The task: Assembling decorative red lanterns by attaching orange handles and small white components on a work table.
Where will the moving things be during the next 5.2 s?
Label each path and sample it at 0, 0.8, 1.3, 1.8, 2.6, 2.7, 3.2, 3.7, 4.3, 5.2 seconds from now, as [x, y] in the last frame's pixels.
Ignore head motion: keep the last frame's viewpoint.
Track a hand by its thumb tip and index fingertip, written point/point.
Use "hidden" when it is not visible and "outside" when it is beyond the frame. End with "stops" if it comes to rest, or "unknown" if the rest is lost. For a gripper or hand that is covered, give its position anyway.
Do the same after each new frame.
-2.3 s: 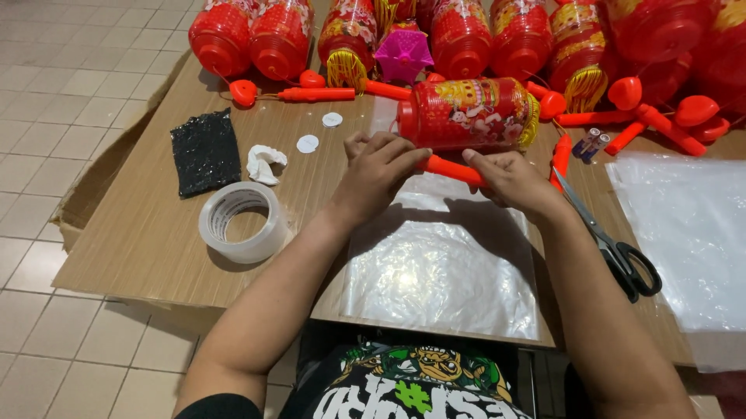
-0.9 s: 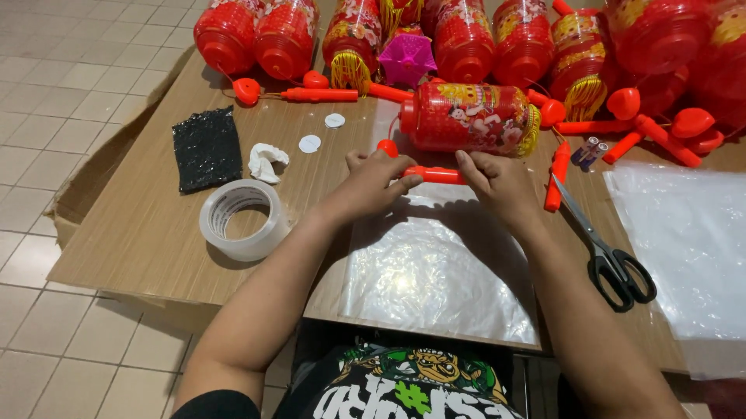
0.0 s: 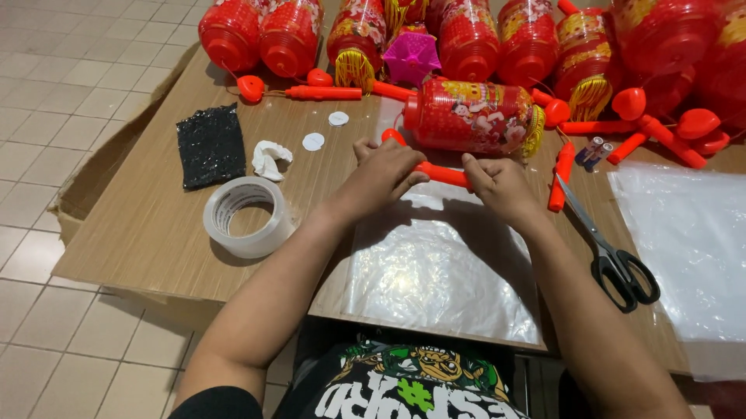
orange-red stick handle: [445, 176] [494, 133] [435, 167] [441, 178] [438, 176] [433, 175] [412, 174] [419, 179] [417, 177] [424, 138]
crumpled white tissue: [270, 159] [271, 160] [271, 161] [410, 155] hidden hidden hidden hidden hidden [460, 178]
left hand: [430, 177]/[426, 162] [345, 98]/[337, 82] [267, 154]/[276, 142] [394, 145]/[396, 159] [415, 159]/[399, 168] [413, 150]/[393, 173] [384, 140]/[371, 177] [419, 164]/[402, 171] [409, 152]/[392, 178] [444, 191]/[466, 169]
right hand: [468, 156]/[470, 190] [482, 138]/[465, 150] [435, 184]/[432, 170] [433, 193]/[431, 167] [440, 188]/[436, 165] [437, 191]/[436, 166] [424, 188]/[426, 165] [426, 193]/[429, 169] [428, 189]/[434, 167] [459, 170]/[439, 162]

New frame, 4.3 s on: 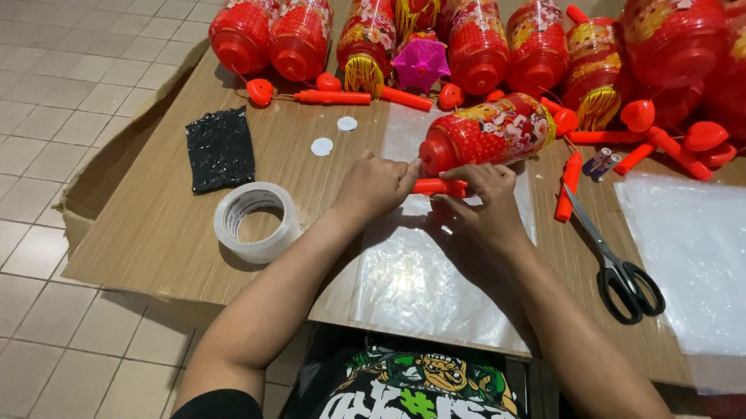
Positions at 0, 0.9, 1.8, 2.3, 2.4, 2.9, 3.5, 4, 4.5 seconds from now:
orange-red stick handle: [427, 186] [436, 150] [440, 156] [447, 158] [453, 154] [495, 151] [484, 165] [480, 173] [475, 165]
crumpled white tissue: hidden [473, 192] [463, 183] [467, 194] [464, 192] [452, 181] [435, 178] [427, 177] [413, 173]
left hand: [420, 162]/[402, 187] [455, 203]/[479, 183] [459, 210]/[473, 191] [477, 236]/[487, 214] [469, 227]/[479, 210] [452, 211]/[459, 191] [442, 191]/[441, 172] [438, 191]/[432, 171] [430, 180]/[423, 166]
right hand: [438, 199]/[444, 177] [470, 181]/[449, 173] [467, 178]/[443, 175] [479, 150]/[432, 170] [475, 159]/[434, 171] [469, 177]/[461, 158] [493, 159]/[467, 161] [487, 158]/[484, 171] [474, 167]/[469, 150]

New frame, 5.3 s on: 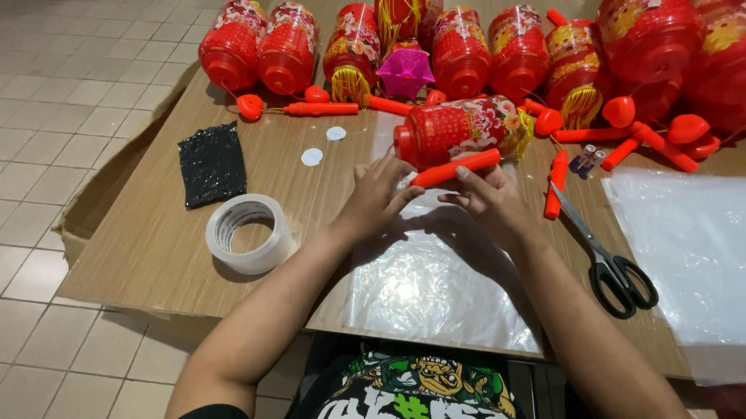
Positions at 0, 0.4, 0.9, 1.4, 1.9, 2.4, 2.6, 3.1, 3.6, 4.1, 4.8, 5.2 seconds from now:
orange-red stick handle: [455, 170] [459, 174] [458, 168] [438, 184] [434, 180] [427, 183] [427, 183] [428, 185] [430, 192] [425, 186] [403, 185] [399, 187]
crumpled white tissue: [407, 182] [414, 190] [400, 171] [406, 165] [396, 167] [390, 160] [396, 164] [403, 167] [404, 164] [406, 161] [394, 197] [389, 196]
left hand: [422, 190]/[415, 173] [431, 200]/[423, 183] [395, 159]/[399, 160] [409, 174]/[408, 164] [405, 171]/[400, 164] [391, 154]/[401, 157] [405, 167]/[407, 156] [404, 172]/[403, 166] [403, 167]/[401, 181] [412, 173]/[421, 172] [400, 155]/[405, 161] [391, 147]/[401, 167]
right hand: [459, 171]/[455, 158] [439, 184]/[438, 170] [448, 178]/[443, 154] [439, 197]/[431, 169] [432, 190]/[432, 168] [426, 198]/[427, 173] [426, 197]/[423, 176] [426, 188]/[416, 177] [426, 206]/[425, 183] [423, 202]/[418, 184] [411, 207]/[395, 185] [412, 207]/[398, 199]

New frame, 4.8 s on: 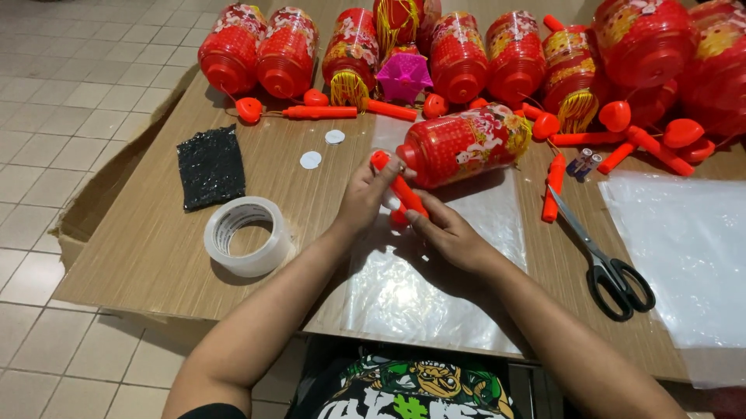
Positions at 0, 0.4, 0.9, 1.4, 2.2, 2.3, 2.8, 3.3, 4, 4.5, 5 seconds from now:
orange-red stick handle: [401, 189] [396, 190] [390, 183] [387, 171] [394, 160] [399, 157] [447, 189] [441, 184] [426, 220] [445, 250] [445, 250]
red plastic heart ornament: [400, 218] [400, 218] [400, 218] [400, 218] [400, 218] [400, 218] [400, 218] [400, 218] [400, 218] [400, 218] [419, 197]
crumpled white tissue: [392, 200] [387, 199] [390, 212] [393, 214] [396, 189] [397, 189] [409, 191] [398, 183] [387, 169] [384, 172] [421, 178]
left hand: [398, 158]/[403, 164] [389, 151]/[399, 170] [406, 163]/[406, 187] [410, 164]/[408, 190] [428, 177]/[423, 197] [433, 182]/[423, 194] [432, 208]/[408, 193] [418, 193]/[393, 184] [407, 188]/[385, 174] [387, 172]/[382, 162] [416, 192]/[418, 190]
right hand: [409, 211]/[392, 189] [410, 210]/[395, 202] [402, 211]/[383, 210] [406, 196]/[391, 200] [414, 201]/[384, 202] [410, 205]/[389, 203] [444, 181]/[441, 180] [442, 189]/[443, 177] [436, 219]/[424, 222] [419, 231]/[421, 211] [400, 217]/[405, 197]

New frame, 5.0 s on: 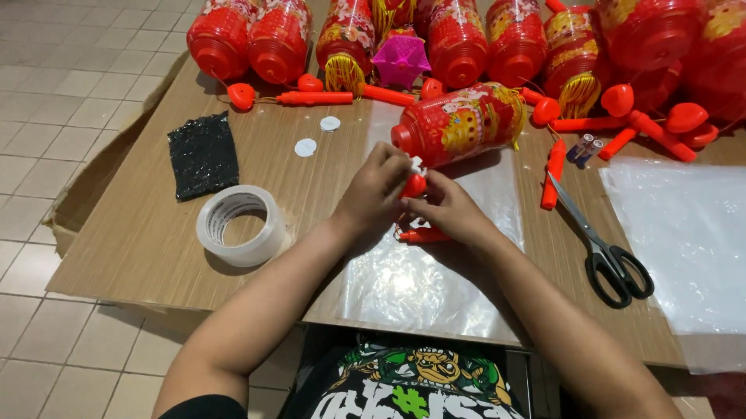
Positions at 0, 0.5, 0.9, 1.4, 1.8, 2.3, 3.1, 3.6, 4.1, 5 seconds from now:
red plastic heart ornament: [414, 185] [420, 174] [413, 184] [419, 181] [425, 177] [433, 173] [427, 177] [424, 173] [423, 182] [423, 188]
crumpled white tissue: [416, 165] [418, 163] [413, 170] [415, 165] [425, 179] [413, 171] [418, 165] [398, 152] [402, 180] [411, 176]
left hand: [411, 180]/[413, 177] [418, 182]/[426, 151] [421, 201]/[421, 160] [430, 191]/[431, 165] [432, 205]/[442, 176] [421, 183]/[430, 145] [419, 181]/[431, 155] [398, 162]/[402, 144] [406, 191]/[401, 176] [413, 190]/[416, 165]
right hand: [395, 205]/[400, 185] [413, 198]/[407, 179] [428, 186]/[412, 179] [434, 166]/[401, 178] [457, 154]/[418, 154] [427, 171]/[418, 145] [418, 193]/[422, 166] [426, 185]/[424, 160] [431, 189]/[420, 165] [415, 209]/[430, 164]

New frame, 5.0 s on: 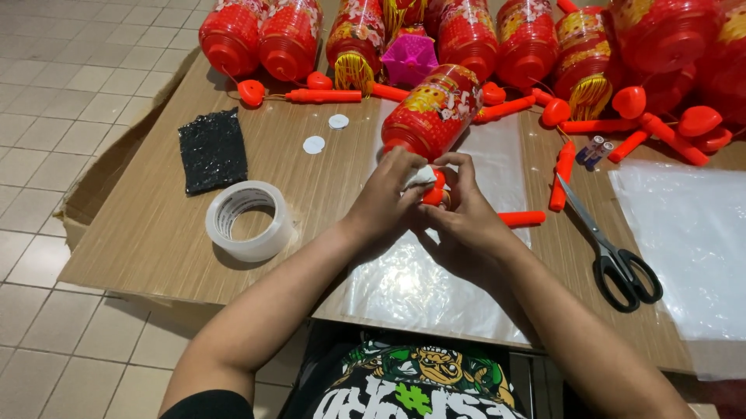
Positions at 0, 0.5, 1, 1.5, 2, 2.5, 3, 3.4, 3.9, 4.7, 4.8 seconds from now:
red plastic heart ornament: [432, 189] [442, 175] [434, 171] [432, 187] [431, 193] [433, 175] [433, 183] [435, 182] [425, 188] [433, 180] [423, 191]
crumpled white tissue: [421, 177] [427, 186] [435, 196] [436, 184] [426, 180] [416, 176] [427, 182] [433, 187] [418, 168] [428, 177] [420, 170]
left hand: [422, 191]/[426, 166] [428, 197]/[444, 175] [440, 220]/[445, 195] [437, 205]/[442, 184] [429, 200]/[439, 177] [422, 172]/[421, 162] [430, 188]/[436, 176] [434, 195]/[441, 179] [419, 173]/[422, 160] [429, 184]/[434, 172] [420, 176]/[423, 164]

